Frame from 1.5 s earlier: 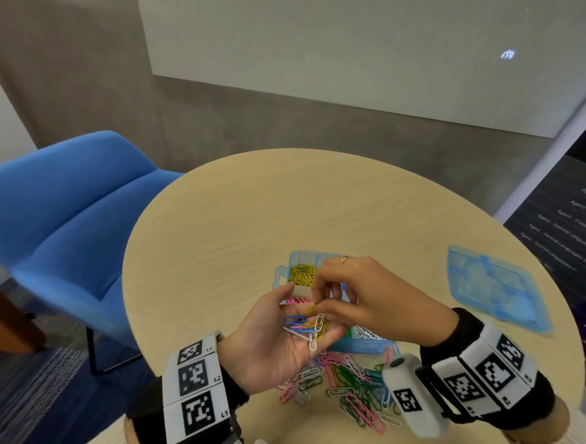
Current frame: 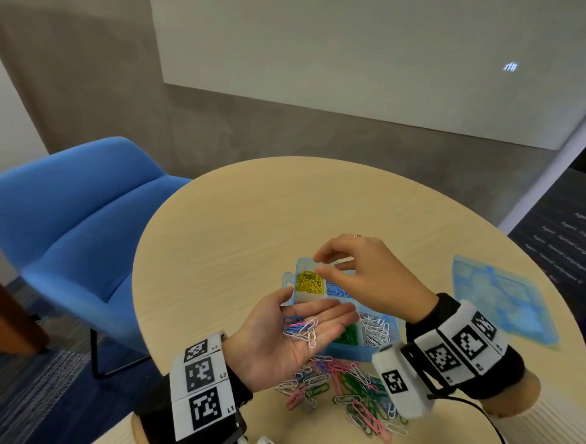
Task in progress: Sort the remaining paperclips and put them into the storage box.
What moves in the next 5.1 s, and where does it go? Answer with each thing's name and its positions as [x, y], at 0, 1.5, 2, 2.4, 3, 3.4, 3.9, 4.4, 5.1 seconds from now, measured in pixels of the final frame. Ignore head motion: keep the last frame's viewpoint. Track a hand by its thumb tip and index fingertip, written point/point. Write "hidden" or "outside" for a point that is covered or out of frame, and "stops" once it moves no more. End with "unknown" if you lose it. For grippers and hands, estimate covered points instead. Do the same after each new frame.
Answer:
handful of blue, white and pink paperclips: [301, 329] [298, 325] [303, 324] [303, 327] [305, 328] [308, 326] [306, 328] [311, 337] hidden
blue paperclip: hidden hidden hidden hidden hidden [319, 324] [324, 287] [345, 258] hidden
left hand: [301, 286]/[345, 311] [296, 285]/[343, 307] [295, 282]/[343, 307] [296, 277]/[342, 307] [308, 288]/[337, 310] [304, 285]/[337, 307] [316, 305]/[355, 322] [306, 303]/[362, 331] [359, 218]/[343, 220]
right hand: [317, 267]/[314, 264] [313, 324]/[305, 321] [366, 310]/[360, 299] [307, 332]/[304, 325] [310, 329]/[313, 328] [307, 328]/[314, 327] [315, 296]/[322, 295] [340, 269]/[342, 266] [397, 294]/[393, 291]

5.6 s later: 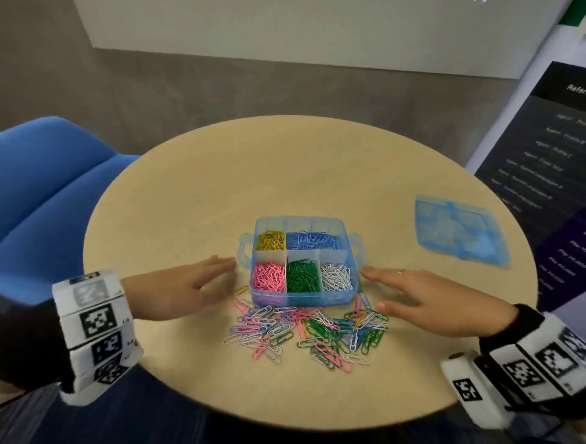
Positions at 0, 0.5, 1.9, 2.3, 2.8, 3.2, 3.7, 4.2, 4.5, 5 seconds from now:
pile of mixed-colour paperclips: [311, 330] [313, 338] [321, 346] stops
handful of multicoloured paperclips: hidden hidden [358, 300] [347, 273] [308, 304] [301, 320] [297, 316] [292, 310] [290, 304] [279, 300]
left hand: [232, 291]/[241, 255] [252, 355]/[265, 295] [309, 324]/[336, 293] [306, 261]/[340, 296] [307, 260]/[356, 283] [303, 270]/[350, 301] [305, 269]/[345, 295] [291, 263]/[336, 287] [279, 254]/[331, 277] [285, 262]/[323, 280]
right hand: [371, 302]/[353, 262] [367, 352]/[345, 290] [348, 309]/[346, 302] [334, 287]/[335, 280] [328, 303]/[311, 285] [318, 316]/[319, 313] [327, 284]/[323, 286] [337, 261]/[334, 243] [291, 334]/[295, 321] [284, 317]/[278, 313]

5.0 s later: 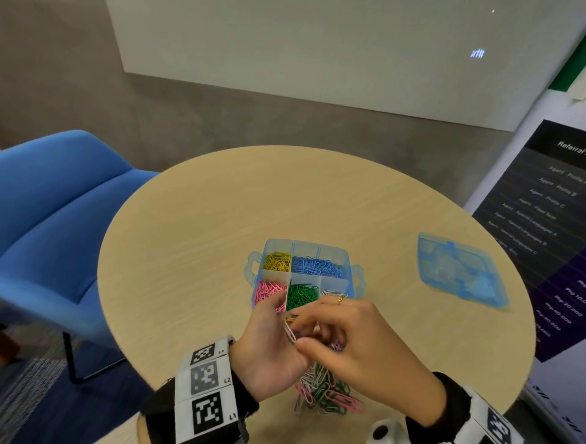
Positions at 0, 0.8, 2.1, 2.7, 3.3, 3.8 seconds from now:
handful of multicoloured paperclips: [290, 326] [290, 312] [282, 287] [278, 291] [284, 289] [248, 274]
left hand: [297, 289]/[334, 310] [290, 283]/[325, 290] [288, 272]/[317, 264] [304, 293]/[298, 282] [292, 280]/[316, 271] [245, 251]/[277, 247]
right hand: [296, 343]/[290, 339] [299, 289]/[303, 299] [292, 297]/[290, 291] [284, 287]/[291, 288] [302, 260]/[302, 262] [308, 258]/[303, 250]

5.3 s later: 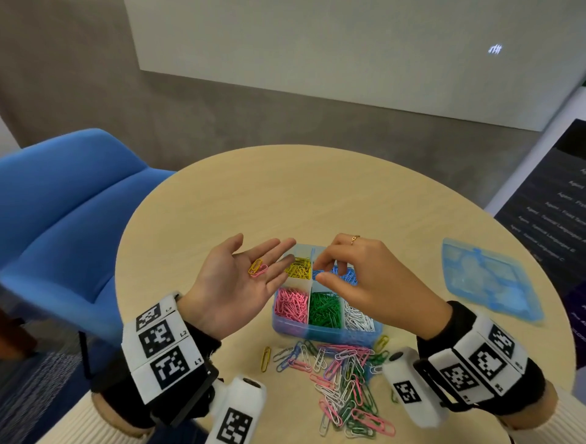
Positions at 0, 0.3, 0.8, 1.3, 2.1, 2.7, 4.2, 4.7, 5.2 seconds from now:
pile of mixed-colour paperclips: [342, 383] [342, 383] [342, 383] [342, 383] [363, 394] [361, 389] [363, 390] [380, 389] [380, 389]
handful of multicoloured paperclips: [257, 268] [262, 269] [283, 290] hidden hidden hidden hidden hidden hidden
left hand: [245, 234]/[282, 242] [251, 234]/[289, 241] [287, 257]/[316, 266] [232, 223]/[260, 217] [348, 385]/[352, 372] [339, 371]/[343, 349] [344, 348]/[347, 341] [328, 285]/[351, 298] [322, 280]/[375, 317]
right hand: [313, 274]/[312, 272] [309, 271]/[304, 270] [289, 290]/[290, 291] [294, 275]/[312, 275] [376, 369]/[362, 358] [360, 402]/[341, 339] [355, 341]/[370, 344] [333, 324]/[322, 307] [339, 332]/[321, 322]

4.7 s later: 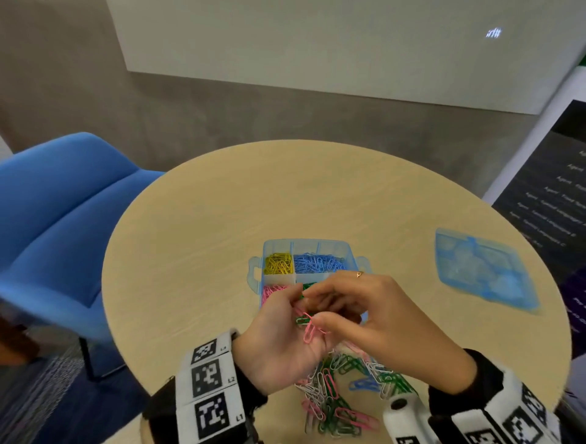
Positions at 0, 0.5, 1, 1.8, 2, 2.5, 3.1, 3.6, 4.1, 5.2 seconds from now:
pile of mixed-colour paperclips: [341, 389] [341, 389] [341, 389] [341, 389] [341, 389] [341, 389] [341, 389] [341, 389] [341, 389] [347, 379]
small bunch of mostly pink paperclips: [309, 326] [307, 330] [308, 337] [317, 324] [305, 333] [307, 338] [258, 265] hidden hidden hidden
left hand: [312, 280]/[333, 293] [304, 276]/[354, 312] [320, 295]/[346, 313] [330, 304]/[337, 328] [316, 295]/[345, 326] [318, 293]/[365, 330] [254, 230]/[291, 245] [287, 240]/[306, 260] [295, 319]/[294, 332] [333, 395]/[330, 342]
right hand: [315, 320]/[303, 303] [321, 327]/[302, 319] [320, 335]/[328, 335] [344, 305]/[335, 312] [335, 283]/[324, 281] [324, 322]/[328, 324] [358, 296]/[355, 292] [385, 330]/[382, 329] [386, 361]/[363, 313] [339, 399]/[329, 350]

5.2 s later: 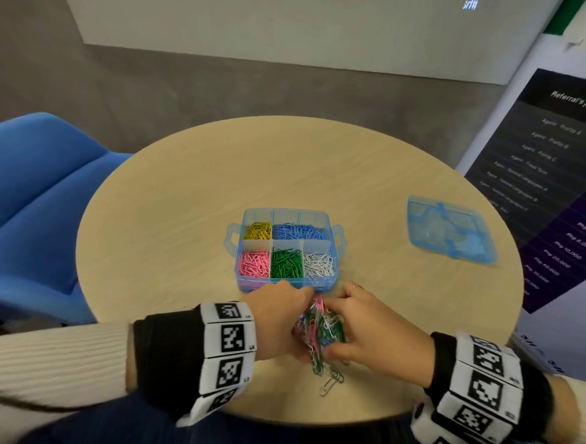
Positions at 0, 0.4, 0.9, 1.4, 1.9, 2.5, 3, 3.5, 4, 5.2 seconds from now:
handful of green, white and pink paperclips: hidden hidden [339, 280] [302, 286] [281, 288] [284, 285] [296, 295] [290, 294] [298, 299] [279, 281]
white paperclip: hidden hidden hidden hidden hidden hidden [313, 291] [322, 275] [325, 257] hidden
left hand: [310, 348]/[306, 303] [305, 312]/[313, 302] [291, 268]/[300, 290] [298, 266]/[317, 262] [276, 257]/[313, 254] [276, 250]/[318, 255] [293, 264]/[333, 268] [293, 266]/[329, 267] [307, 270]/[342, 277] [289, 249]/[321, 244]
right hand: [315, 351]/[306, 310] [312, 323]/[313, 314] [325, 288]/[322, 285] [291, 299]/[276, 274] [315, 266]/[313, 284] [330, 280]/[330, 290] [310, 301]/[302, 299] [332, 262]/[329, 273] [331, 256]/[325, 259] [308, 275]/[299, 270]

